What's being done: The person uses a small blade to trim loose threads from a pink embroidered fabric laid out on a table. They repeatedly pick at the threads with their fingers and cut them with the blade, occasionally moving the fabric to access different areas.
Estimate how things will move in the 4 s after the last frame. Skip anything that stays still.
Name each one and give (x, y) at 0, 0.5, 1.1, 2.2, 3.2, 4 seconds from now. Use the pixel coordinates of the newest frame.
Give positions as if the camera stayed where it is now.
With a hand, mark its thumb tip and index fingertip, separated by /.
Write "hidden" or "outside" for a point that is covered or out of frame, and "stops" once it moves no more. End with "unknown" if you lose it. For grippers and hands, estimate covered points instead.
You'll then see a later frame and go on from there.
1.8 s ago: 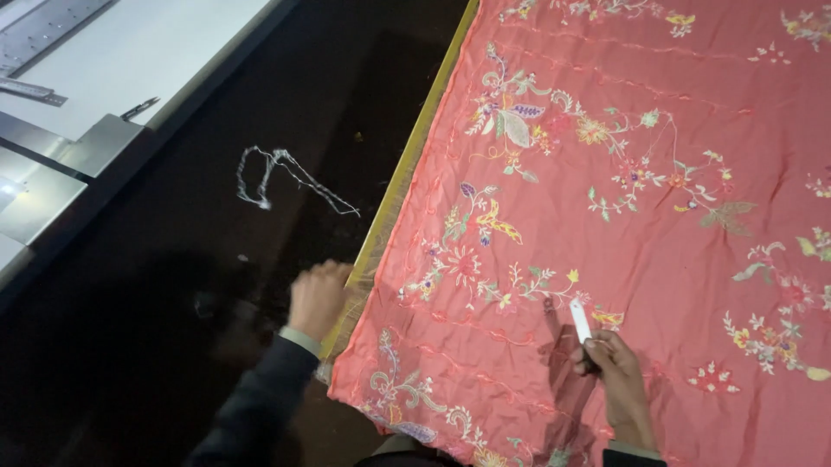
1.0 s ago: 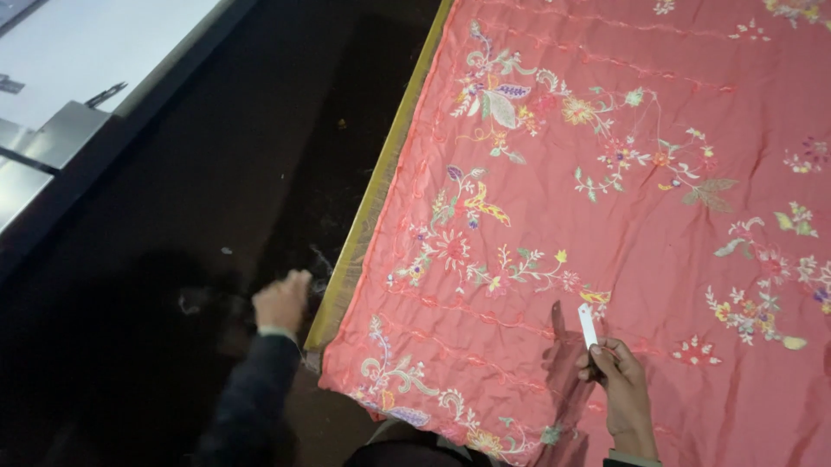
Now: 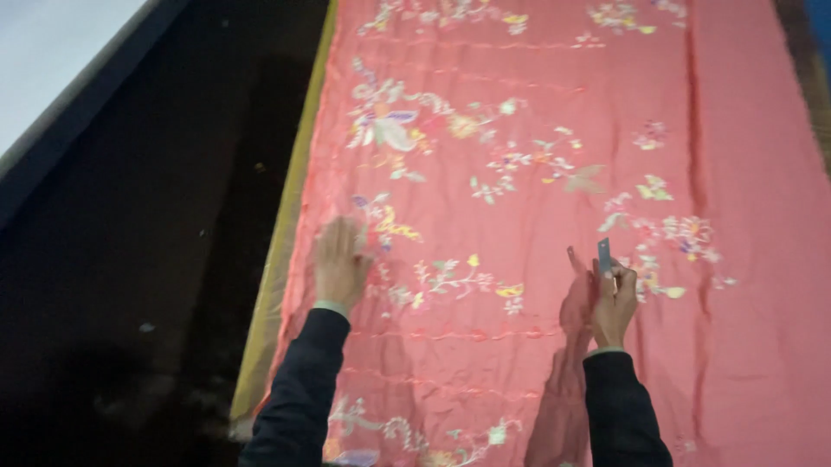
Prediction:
small metal blade: (605, 258) (633, 278) (660, 284) (722, 266) (770, 280) (755, 275)
pink embroidered fabric: (545, 195) (579, 171) (565, 142) stops
left hand: (371, 256)/(346, 222) (357, 249)/(339, 219) (405, 240)/(389, 219) (718, 298)/(722, 299) (713, 272)/(711, 270) (750, 268)/(752, 275)
right hand: (608, 272)/(611, 274) (638, 291)/(635, 287) (679, 291)/(672, 301) (739, 278)/(735, 274) (778, 295)/(768, 294) (775, 287)/(762, 287)

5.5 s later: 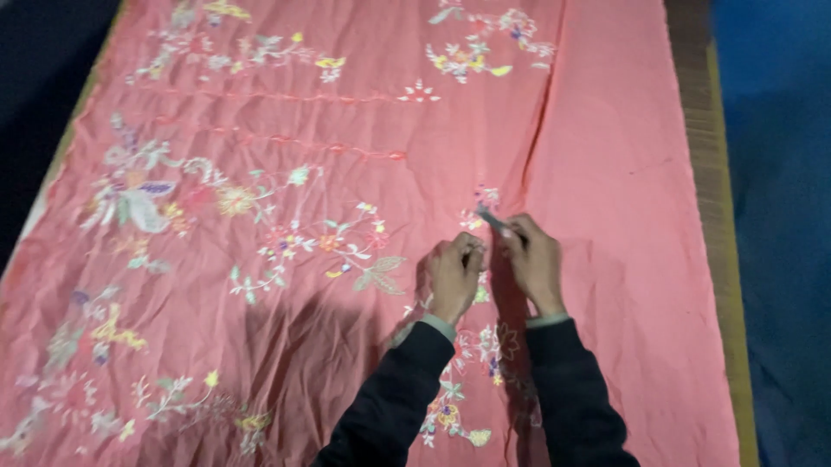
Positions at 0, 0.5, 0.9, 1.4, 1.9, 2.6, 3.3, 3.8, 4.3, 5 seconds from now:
small metal blade: (493, 222) (483, 266) (470, 306) (412, 325) (345, 192) (301, 153) (277, 204) (263, 215) (335, 209) (347, 220)
left hand: (480, 250)/(484, 249) (473, 253)/(480, 251) (365, 231)/(367, 223) (317, 201)/(314, 205) (303, 190)/(308, 191) (298, 193)/(308, 188) (243, 227)/(251, 217) (252, 235)/(258, 226) (285, 237)/(283, 220) (284, 236)/(286, 246)
right hand: (502, 232)/(500, 226) (491, 266)/(486, 262) (485, 323)/(485, 327) (420, 348)/(417, 345) (352, 209)/(352, 214) (314, 155)/(315, 153) (289, 212)/(288, 207) (274, 221)/(271, 216) (342, 224)/(341, 217) (355, 234)/(358, 233)

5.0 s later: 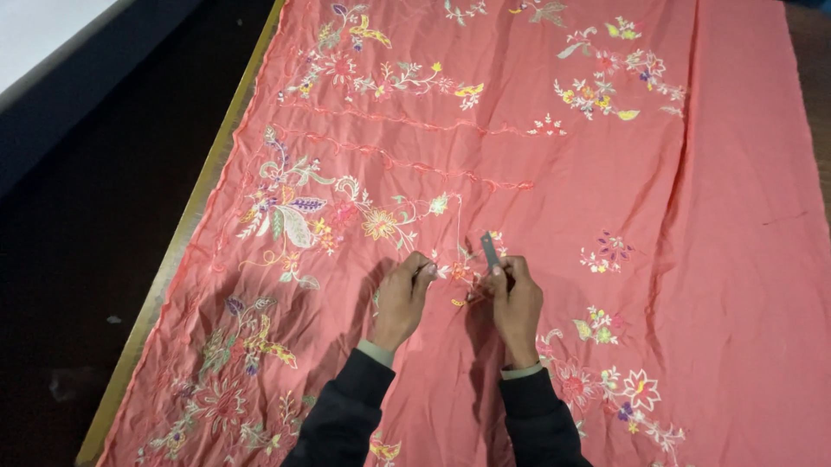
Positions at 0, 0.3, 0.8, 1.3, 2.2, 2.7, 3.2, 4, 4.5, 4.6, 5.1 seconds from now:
small metal blade: (491, 253) (489, 253) (366, 197) (480, 216) (404, 195) (394, 207) (392, 209) (363, 219) (340, 200) (379, 211) (488, 241)
left hand: (437, 265)/(435, 274) (434, 266)/(435, 275) (368, 266)/(376, 280) (385, 220)/(380, 218) (335, 219)/(338, 216) (329, 217)/(332, 211) (346, 218)/(343, 221) (345, 215)/(346, 214) (304, 209)/(304, 205) (306, 229)/(305, 230) (395, 279)/(400, 279)
right hand: (500, 267)/(501, 267) (502, 272)/(505, 269) (377, 209)/(377, 210) (481, 231)/(480, 229) (412, 209)/(414, 208) (402, 223)/(400, 222) (399, 221)/(398, 219) (372, 228)/(374, 225) (352, 211)/(353, 205) (383, 223)/(384, 217) (486, 258)/(484, 257)

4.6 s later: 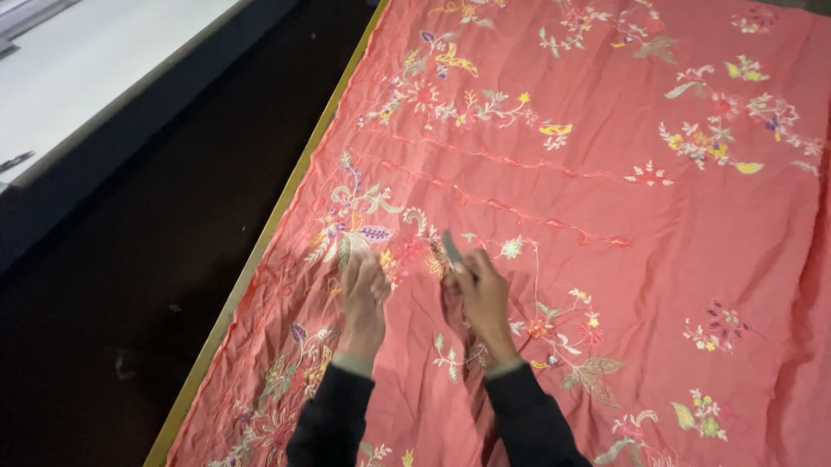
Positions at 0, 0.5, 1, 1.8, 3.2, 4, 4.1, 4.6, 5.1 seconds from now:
small metal blade: (452, 252) (571, 300) (418, 231) (600, 301) (595, 288) (554, 240) (543, 244) (544, 303) (545, 334)
left hand: (377, 264)/(375, 265) (468, 332)/(472, 332) (382, 336)/(399, 342) (530, 261)/(521, 265) (533, 273)/(549, 272) (535, 280)/(554, 282) (535, 281)/(553, 284) (511, 316)/(527, 309) (512, 341)/(526, 337)
right hand: (456, 266)/(456, 259) (568, 320)/(565, 317) (431, 246)/(430, 246) (600, 317)/(600, 314) (598, 307)/(597, 300) (566, 256)/(564, 251) (558, 255)/(554, 249) (561, 320)/(556, 310) (565, 347)/(559, 336)

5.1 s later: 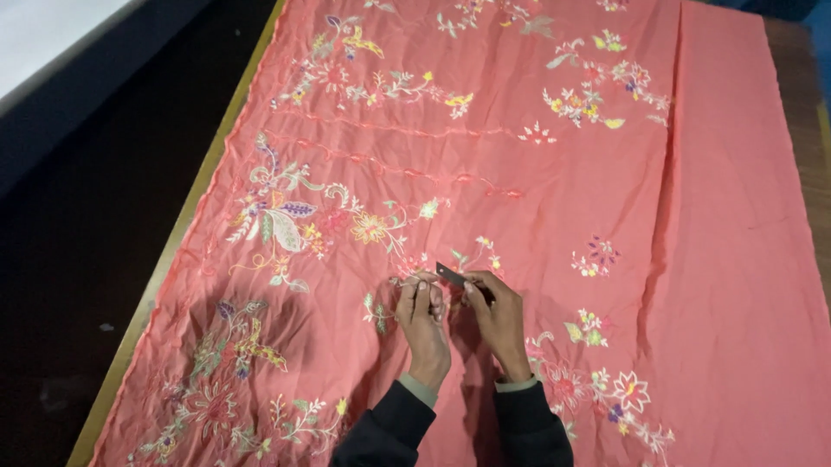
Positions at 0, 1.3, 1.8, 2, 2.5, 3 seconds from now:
small metal blade: (451, 275) (495, 240) (494, 256) (487, 257) (489, 261) (446, 271)
left hand: (423, 285)/(434, 280) (482, 271)/(489, 274) (449, 279)/(453, 264) (455, 283)/(460, 270) (439, 273)/(448, 269) (417, 278)/(420, 273)
right hand: (468, 283)/(463, 275) (510, 254)/(506, 248) (500, 275)/(497, 271) (494, 274)/(494, 270) (493, 280)/(493, 273) (455, 283)/(451, 276)

